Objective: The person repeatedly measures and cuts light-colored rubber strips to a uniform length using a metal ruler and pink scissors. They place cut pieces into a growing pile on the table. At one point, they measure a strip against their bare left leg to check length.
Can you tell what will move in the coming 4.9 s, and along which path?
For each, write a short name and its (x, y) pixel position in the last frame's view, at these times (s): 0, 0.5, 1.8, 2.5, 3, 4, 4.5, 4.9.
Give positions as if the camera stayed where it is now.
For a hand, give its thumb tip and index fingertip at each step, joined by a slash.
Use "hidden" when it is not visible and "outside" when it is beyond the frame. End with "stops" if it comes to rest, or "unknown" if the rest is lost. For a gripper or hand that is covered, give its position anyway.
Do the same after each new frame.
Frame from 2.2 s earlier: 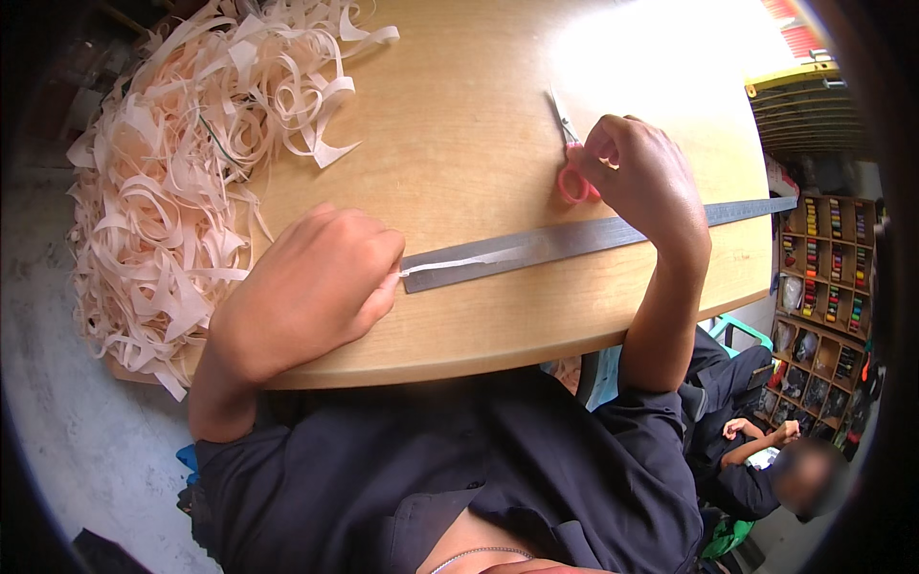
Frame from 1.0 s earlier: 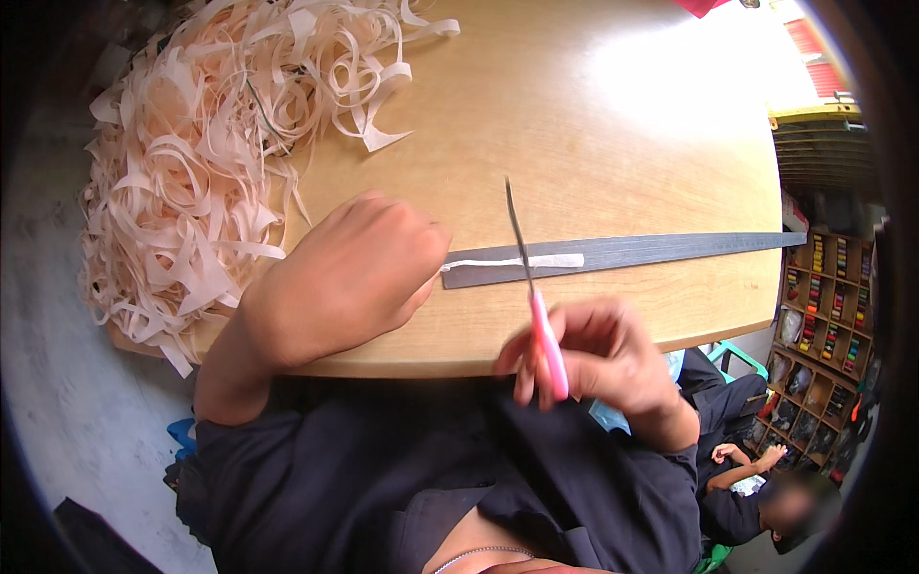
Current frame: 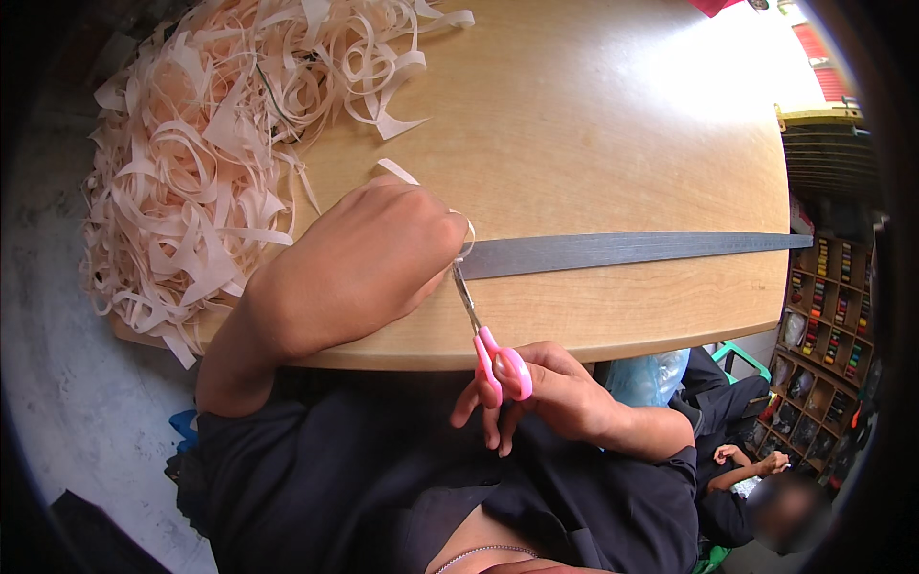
pink-handled scissors: (485, 342) (482, 336) (609, 158) (590, 150) stops
short pale rubber strip: (462, 217) (474, 234) (481, 248) (504, 224) (740, 312) hidden hidden hidden
small cut rubber piece: hidden hidden hidden hidden (505, 198) (504, 190) (529, 260) (528, 275)
left hand: (441, 261)/(429, 251) (442, 257)/(431, 252) (476, 243)/(475, 228) (481, 229)/(488, 211) (492, 203)/(488, 193) (489, 198)/(503, 186) (518, 267)/(528, 232) (521, 284)/(536, 239)
right hand: (508, 366)/(482, 408) (488, 355)/(483, 401) (621, 187)/(629, 177) (499, 243)/(503, 229) (735, 334)/(727, 330) (632, 408)/(632, 414) (701, 282)/(699, 270) (526, 273)/(538, 262)

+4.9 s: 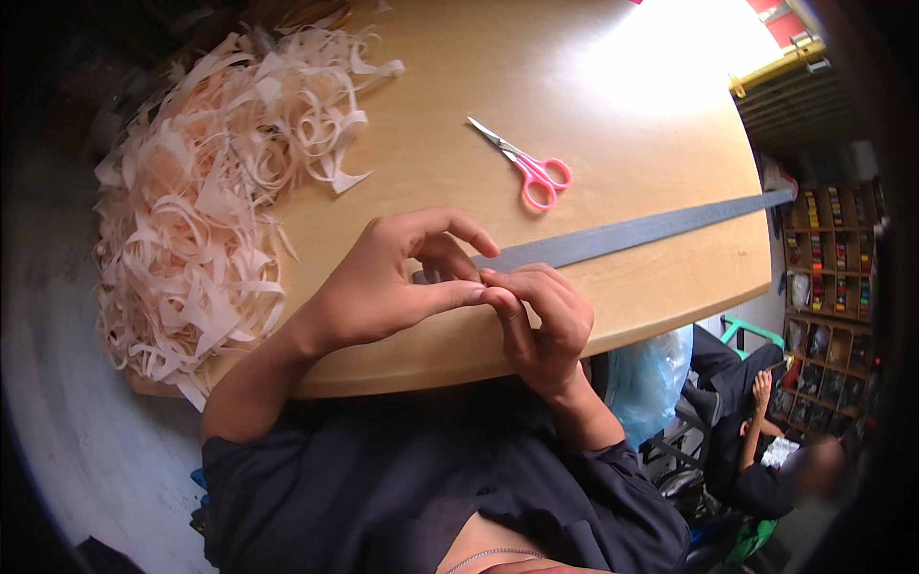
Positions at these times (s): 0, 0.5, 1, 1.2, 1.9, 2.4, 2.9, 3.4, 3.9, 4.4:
pink-handled scissors: (526, 166) (526, 166) (526, 166) (526, 166) (519, 162) (521, 89) (528, 71) (536, 68) stops
long pale rubber strip: hidden hidden hidden hidden (364, 65) (364, 65) (364, 65) (364, 65) (387, 57) outside
left hand: (478, 297)/(485, 255) (288, 126)/(304, 98) (216, 114)/(221, 78) (241, 114)/(237, 78) (250, 102)/(241, 100) (210, 103)/(214, 98) (327, 158)/(324, 114) (315, 148)/(317, 107) (365, 159)/(368, 102) (287, 142)/(274, 103)
right hand: (483, 287)/(491, 275) (691, 379)/(678, 379) (609, 419)/(606, 428) (688, 394)/(682, 406) (525, 195)/(543, 184) (517, 152)/(523, 112) (512, 131)/(522, 96) (495, 140)/(493, 103) (443, 79)/(441, 76) outside/(538, 1)

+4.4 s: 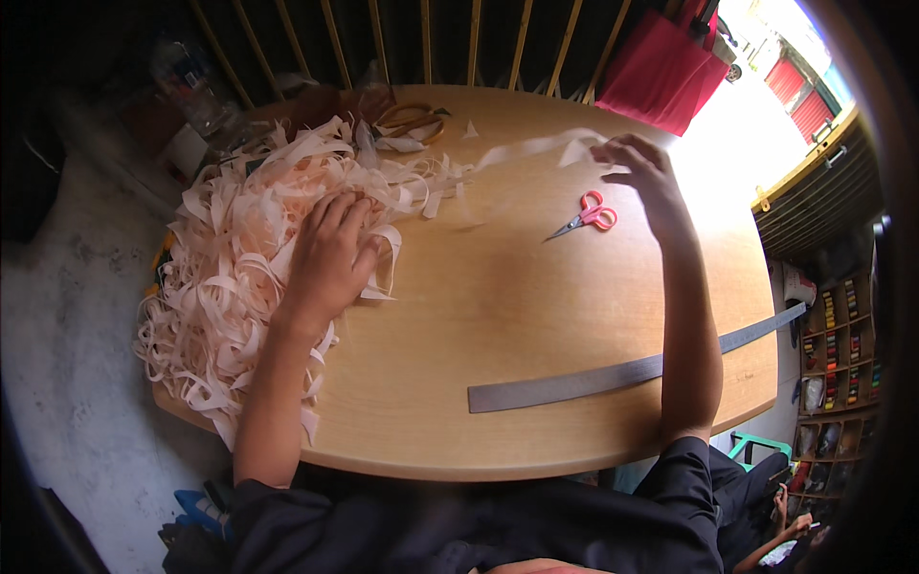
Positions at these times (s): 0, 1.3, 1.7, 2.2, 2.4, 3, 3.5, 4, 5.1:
long pale rubber strip: (546, 145) (727, 132) (716, 124) (712, 141) (664, 160) (605, 249) stops
left hand: (371, 239)/(365, 200) (435, 258)/(444, 217) (448, 168)/(444, 143) (349, 28)/(413, 4) (366, 47)/(420, 21) (299, 118)/(315, 100) (303, 128)/(314, 104) (265, 105)/(296, 66) (310, 54)/(318, 31)
right hand: (613, 142)/(600, 146) (743, 134)/(717, 120) (749, 119)/(726, 114) (725, 123)/(701, 114) (676, 137)/(664, 137) (416, 376)/(396, 263) (476, 181)/(484, 154) (450, 236)/(445, 239) (460, 232)/(437, 247)

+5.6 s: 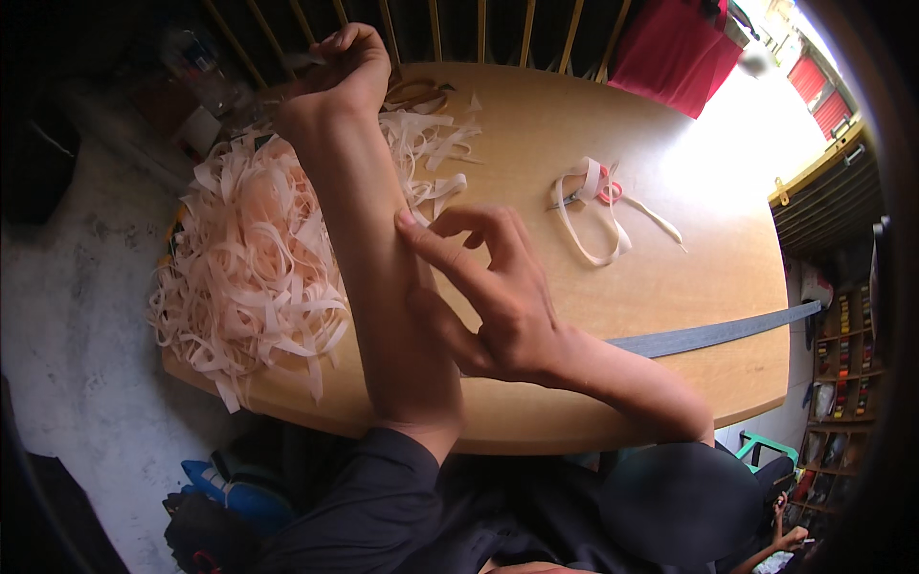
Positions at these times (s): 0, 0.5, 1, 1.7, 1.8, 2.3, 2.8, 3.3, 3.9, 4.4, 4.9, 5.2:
left hand: (289, 74)/(297, 50) (336, 122)/(351, 98) (353, 137)/(370, 119) (371, 97)/(390, 84) (378, 83)/(398, 71) (341, 88)/(357, 75) (361, 134)/(372, 129) (372, 130)/(383, 128) (401, 138)/(414, 138) (392, 131)/(406, 131) (399, 113)/(413, 114) (401, 102)/(415, 103)
right hand: (424, 298)/(405, 216) (406, 264)/(431, 146) (440, 236)/(461, 151) (479, 191)/(442, 210) (482, 180)/(442, 205) (526, 140)/(493, 160) (379, 424)/(411, 298) (407, 353)/(461, 213) (415, 302)/(471, 165) (422, 337)/(441, 214) (456, 295)/(485, 193) (519, 237)/(479, 175)

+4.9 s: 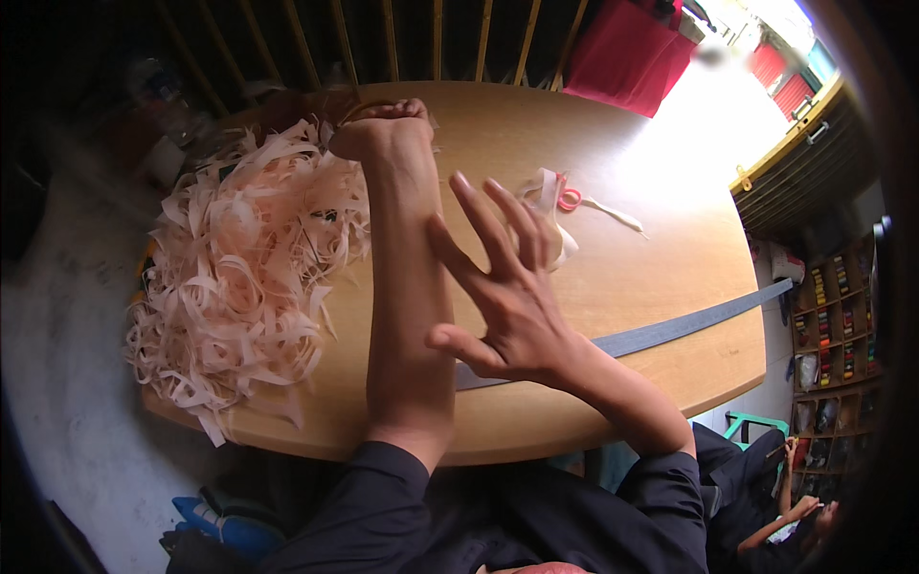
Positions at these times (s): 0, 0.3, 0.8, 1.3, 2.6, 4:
left hand: (358, 137)/(372, 138) (360, 126)/(374, 126) (257, 59)/(264, 56) (58, 235)/(32, 275) (204, 115)/(217, 89) (209, 114)/(222, 89)
right hand: (424, 315)/(446, 213) (482, 252)/(439, 197) (490, 205)/(493, 199) (292, 413)/(316, 290) (396, 247)/(400, 239) (393, 267)/(390, 254)

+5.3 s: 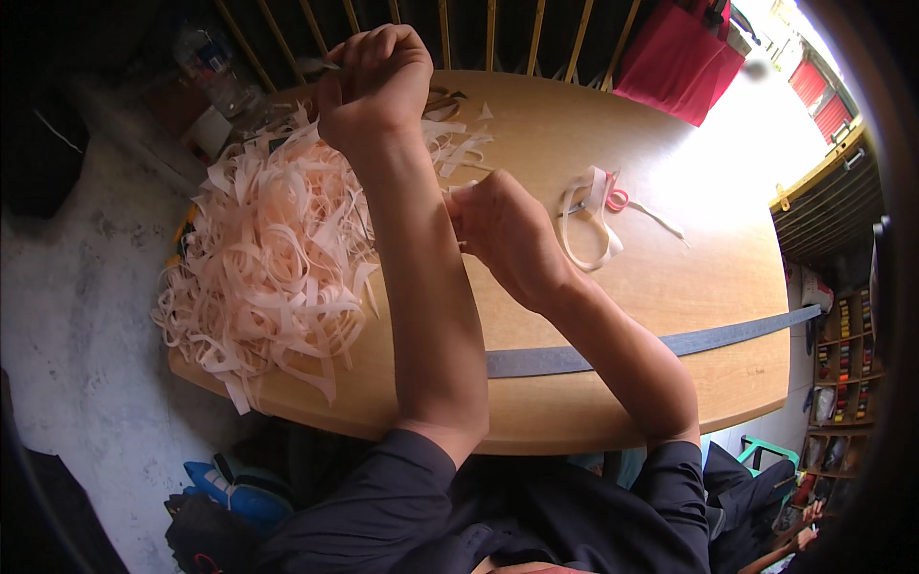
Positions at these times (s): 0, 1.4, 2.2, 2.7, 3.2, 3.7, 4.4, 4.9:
left hand: (319, 70)/(324, 56) outside (525, 134)/(509, 121) (483, 185)/(477, 192) (400, 216)/(403, 221) (437, 254)/(439, 258) (570, 239)/(552, 240) (494, 182)/(490, 175)
right hand: (454, 200)/(416, 225) (542, 103)/(531, 105) (524, 126)/(524, 117) (489, 174)/(478, 175) (608, 100)/(586, 108) (660, 204)/(656, 194) (624, 231)/(622, 220) (656, 222)/(659, 206)

